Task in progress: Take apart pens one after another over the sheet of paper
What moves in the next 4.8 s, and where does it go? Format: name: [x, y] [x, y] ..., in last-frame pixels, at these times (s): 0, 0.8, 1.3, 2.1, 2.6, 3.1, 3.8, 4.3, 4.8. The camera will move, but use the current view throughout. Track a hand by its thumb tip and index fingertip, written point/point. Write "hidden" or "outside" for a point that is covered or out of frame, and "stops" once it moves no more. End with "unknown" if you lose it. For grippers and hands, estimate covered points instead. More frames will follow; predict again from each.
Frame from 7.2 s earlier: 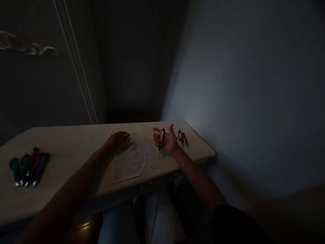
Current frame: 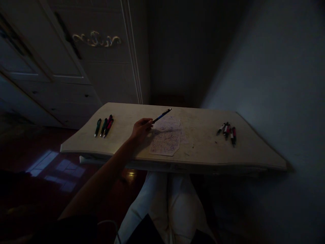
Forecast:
blue pen barrel: [160, 117] [163, 105] [177, 107] [156, 105] [158, 112] [165, 109] [164, 112] stops
left hand: [153, 122]/[151, 121] [159, 113]/[157, 111] [171, 117]/[170, 113] [165, 112]/[162, 109] [166, 112]/[164, 110] [161, 109]/[159, 106] [162, 109]/[160, 111] [158, 108]/[157, 117] [162, 111]/[160, 115]

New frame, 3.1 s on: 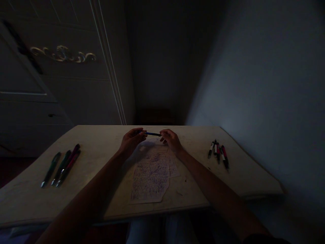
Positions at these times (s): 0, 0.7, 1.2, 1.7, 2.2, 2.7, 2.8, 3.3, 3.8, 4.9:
left hand: [144, 134]/[142, 130] [146, 134]/[144, 135] [142, 132]/[141, 143] [146, 136]/[144, 140] [146, 137]/[144, 135] [145, 134]/[143, 136] [144, 133]/[142, 139] [142, 130]/[140, 146] [141, 130]/[140, 143] [142, 130]/[141, 142]
right hand: [161, 132]/[160, 134] [160, 138]/[158, 141] [160, 140]/[159, 142] [160, 137]/[161, 140] [160, 136]/[160, 142] [160, 139]/[159, 141] [160, 140]/[159, 141] [160, 138]/[162, 139] [161, 135]/[161, 141] [160, 137]/[163, 136]

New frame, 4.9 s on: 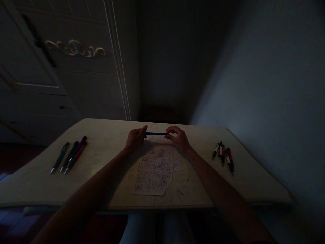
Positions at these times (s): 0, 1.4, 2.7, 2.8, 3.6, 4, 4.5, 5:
left hand: [147, 126]/[145, 138] [149, 130]/[147, 135] [146, 133]/[148, 131] [145, 133]/[148, 130] [152, 139]/[155, 138] stops
right hand: [165, 134]/[167, 134] [170, 135]/[171, 134] [173, 135]/[174, 134] [173, 135]/[173, 134] [168, 136]/[169, 134] stops

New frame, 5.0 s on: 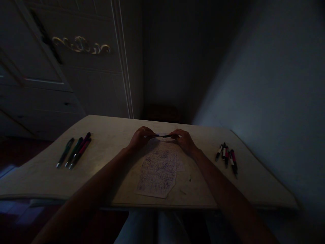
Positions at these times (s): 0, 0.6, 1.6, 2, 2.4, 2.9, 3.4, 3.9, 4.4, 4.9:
dark pen grip section: [169, 136] [172, 137] [167, 135] [164, 137] [163, 138] [165, 138] [164, 136] [163, 137] [165, 137] [162, 134]
left hand: [154, 136]/[156, 136] [150, 135]/[153, 136] [158, 140]/[158, 132] [162, 141]/[163, 138] [161, 139]/[158, 144] [161, 136]/[156, 147] [161, 139]/[161, 138] [162, 139]/[161, 139] [161, 137]/[157, 146] [160, 137]/[159, 132]
right hand: [172, 136]/[169, 136] [174, 136]/[172, 136] [170, 131]/[172, 141] [166, 133]/[169, 145] [165, 133]/[167, 144] [165, 136]/[164, 142] [167, 132]/[166, 139] [168, 131]/[166, 141] [167, 132]/[166, 141] [166, 133]/[164, 133]

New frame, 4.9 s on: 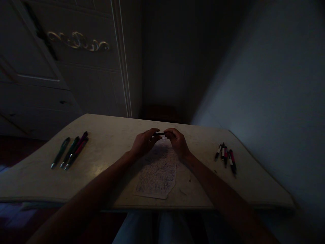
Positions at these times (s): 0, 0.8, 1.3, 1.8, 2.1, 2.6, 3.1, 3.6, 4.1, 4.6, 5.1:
left hand: [160, 137]/[159, 132] [160, 137]/[157, 141] [157, 132]/[154, 145] [158, 133]/[154, 133] [160, 136]/[159, 135] [158, 135]/[155, 142] [156, 131]/[152, 144] [158, 133]/[155, 145] [160, 138]/[162, 136] [159, 138]/[157, 142] [159, 133]/[154, 147]
right hand: [166, 133]/[164, 133] [162, 140]/[161, 139] [160, 141]/[159, 140] [160, 140]/[158, 136] [162, 140]/[159, 137] [164, 138]/[161, 136] [162, 138]/[160, 133] [163, 139]/[158, 135] [165, 139]/[161, 139] [163, 139]/[161, 141] [162, 139]/[160, 139]

